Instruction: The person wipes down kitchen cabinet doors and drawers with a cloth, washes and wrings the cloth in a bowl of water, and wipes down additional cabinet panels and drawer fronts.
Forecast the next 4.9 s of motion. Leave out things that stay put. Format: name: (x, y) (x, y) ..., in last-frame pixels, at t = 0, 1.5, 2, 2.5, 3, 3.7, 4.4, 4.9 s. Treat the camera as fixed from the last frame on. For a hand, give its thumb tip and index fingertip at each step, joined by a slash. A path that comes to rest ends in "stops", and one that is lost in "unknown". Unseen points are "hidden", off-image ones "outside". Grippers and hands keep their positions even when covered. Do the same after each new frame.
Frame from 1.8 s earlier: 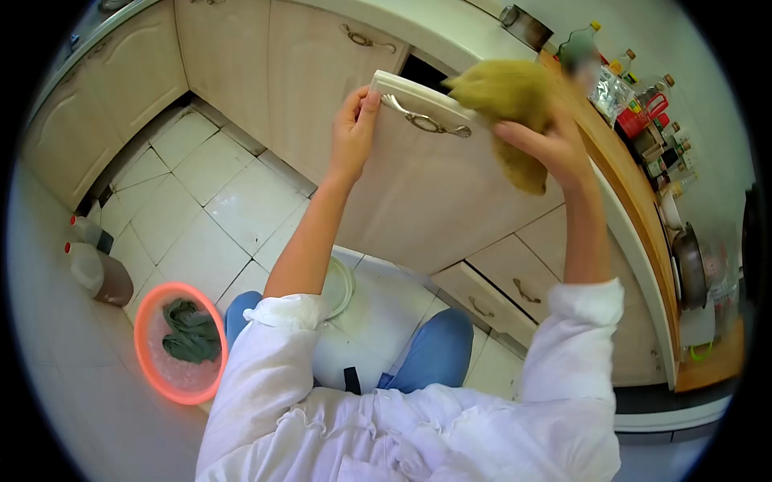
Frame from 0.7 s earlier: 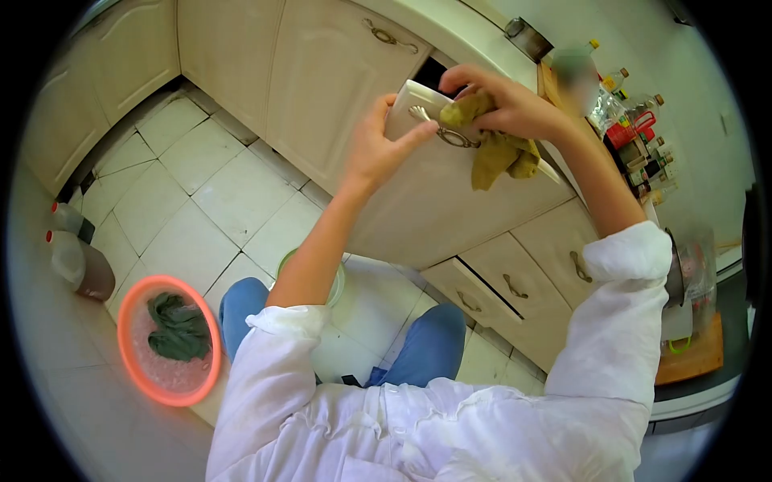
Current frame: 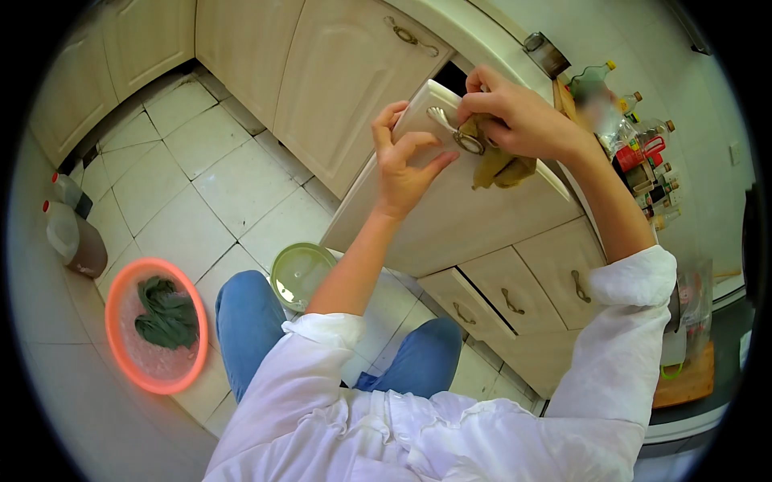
yellow-green cloth: (501, 163) (465, 136) (450, 112) (505, 156) (504, 174) (493, 179) (460, 138) (464, 140)
left hand: (454, 155)/(442, 142) (430, 130)/(421, 123) (434, 121)/(428, 120) (455, 139)/(450, 141) (479, 181)/(477, 176) (471, 190)/(475, 183) (398, 120)/(392, 121) (399, 119)/(396, 122)
right hand: (486, 124)/(471, 116) (449, 99)/(456, 83) (450, 67)/(461, 64) (511, 122)/(524, 119) (496, 139)/(512, 130) (494, 138)/(512, 138) (458, 90)/(480, 91) (464, 98)/(485, 101)

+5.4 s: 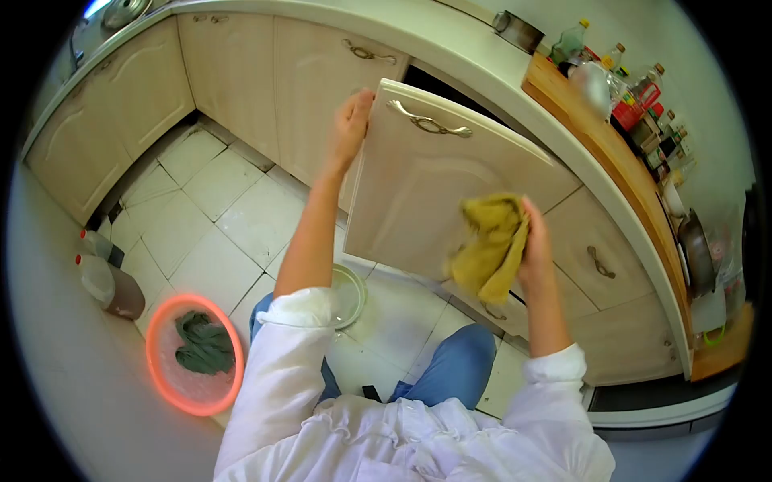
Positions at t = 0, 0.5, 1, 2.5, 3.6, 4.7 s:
yellow-green cloth: (491, 245) (492, 155) (477, 158) (553, 191) (580, 195) (586, 210)
cream cabinet door with metal handle: (434, 193) (473, 224) (486, 222) (487, 224) (589, 308) (589, 308)
left hand: (371, 93)/(370, 104) (396, 95)/(398, 116) (385, 103)/(384, 123) (370, 140)/(382, 145) (566, 173)/(554, 163) (560, 198)/(553, 191)
right hand: (525, 200)/(507, 199) (429, 163)/(470, 138) (450, 179)/(467, 141) (542, 200)/(556, 174) (589, 220)/(599, 203) (591, 242)/(594, 219)

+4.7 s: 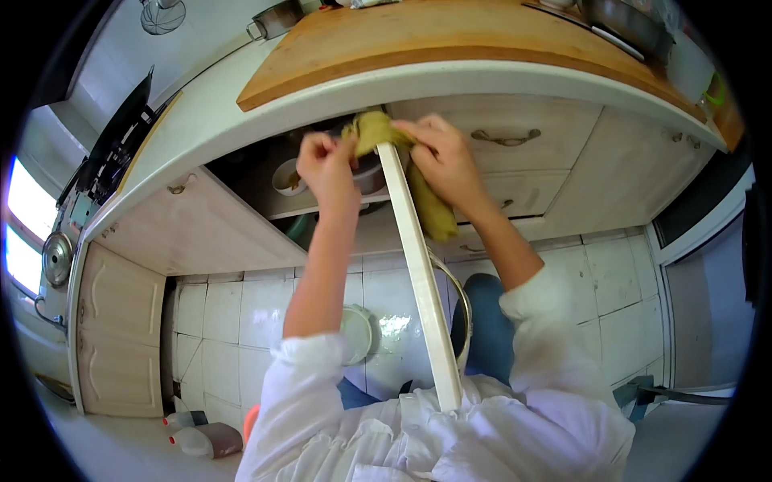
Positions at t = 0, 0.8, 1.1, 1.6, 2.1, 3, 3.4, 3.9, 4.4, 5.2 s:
yellow-green cloth: (388, 135) (330, 221) (344, 150) (367, 150) (361, 153) (360, 150) (321, 202) (375, 144) (378, 184) (271, 181)
cream cabinet door with metal handle: (422, 271) (366, 278) (320, 250) (301, 226) (299, 231) (288, 238) (295, 238) (299, 232) (302, 233) (328, 189)
left hand: (357, 152)/(336, 159) (311, 226)/(304, 223) (172, 267)/(219, 231) (179, 232)/(198, 215) (178, 235)/(195, 224) (180, 240)/(192, 236) (181, 235)/(193, 226) (181, 231)/(192, 225) (174, 236)/(191, 217) (265, 264)/(258, 256)
right hand: (425, 157)/(402, 134) (372, 249)/(349, 219) (368, 176)/(350, 158) (349, 160)/(360, 129) (369, 147)/(360, 117) (366, 152)/(361, 110) (333, 182)/(334, 160) (350, 166)/(360, 128) (363, 202)/(388, 169) (283, 204)/(255, 192)

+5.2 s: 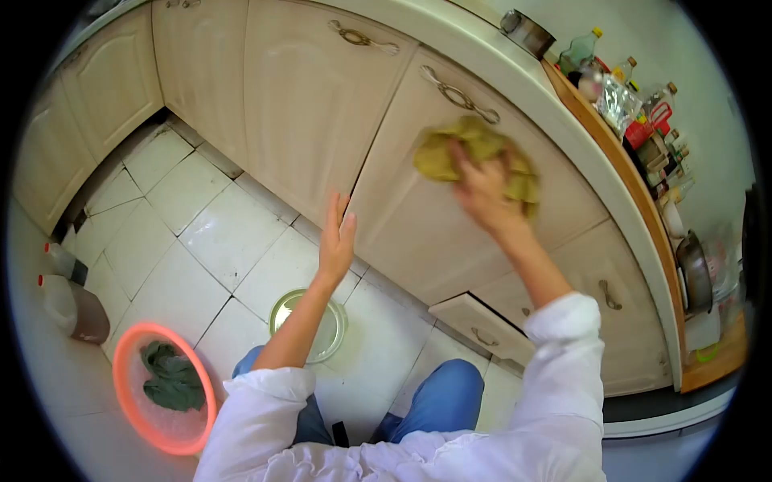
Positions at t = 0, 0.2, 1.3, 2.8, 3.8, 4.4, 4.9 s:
yellow-green cloth: (473, 154) (452, 139) (403, 218) (365, 232) (507, 211) (550, 201) (446, 275)
left hand: (355, 212)/(341, 190) (403, 211)/(385, 165) (399, 241)/(382, 213) (363, 241)/(348, 236) (505, 240)/(510, 200) (548, 242)/(565, 206) (440, 296)/(450, 273)
right hand: (449, 181)/(447, 142) (428, 167)/(423, 121) (397, 234)/(381, 225) (360, 254)/(344, 243) (490, 239)/(504, 217) (545, 237)/(561, 221) (454, 296)/(455, 284)

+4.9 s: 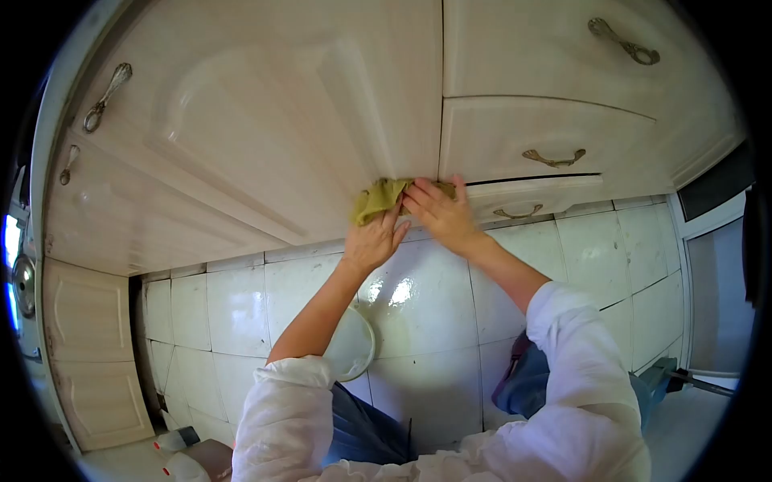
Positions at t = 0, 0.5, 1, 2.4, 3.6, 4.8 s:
yellow-green cloth: (388, 198) (375, 167) (387, 229) (308, 242) (420, 229) (426, 221)
left hand: (408, 224)/(393, 190) (403, 183)/(391, 148) (398, 251)/(396, 225) (314, 262)/(316, 239) (410, 236)/(416, 229) (432, 235)/(433, 215)
right hand: (421, 213)/(407, 199) (410, 185)/(406, 172) (412, 242)/(407, 236) (323, 238)/(316, 232) (427, 234)/(427, 226) (467, 207)/(463, 210)

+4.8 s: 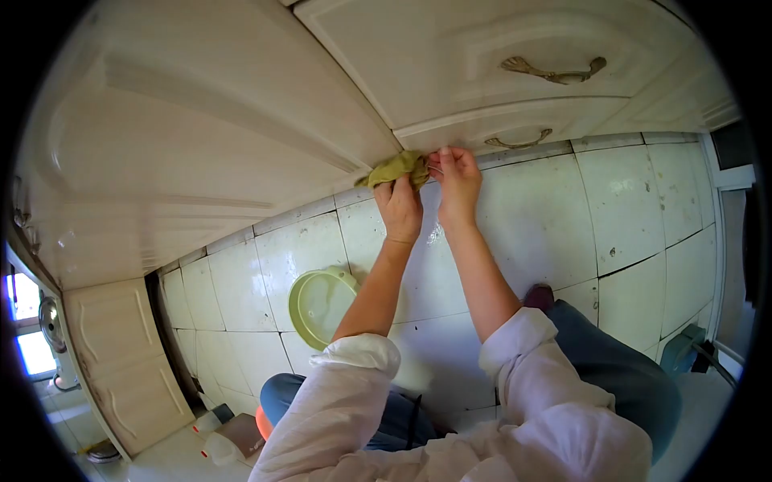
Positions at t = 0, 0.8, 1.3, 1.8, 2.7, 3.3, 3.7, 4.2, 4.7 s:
yellow-green cloth: (398, 170) (409, 187) (383, 171) (387, 157) hidden (168, 100) (196, 182) (296, 201) (279, 209)
left hand: (410, 186)/(405, 162) (415, 197)/(407, 175) (369, 192)/(352, 184) (374, 191)/(363, 174) unknown
right hand: (445, 147)/(441, 151) (420, 172)/(417, 165) (381, 182)/(390, 159) (374, 187)/(395, 151) unknown

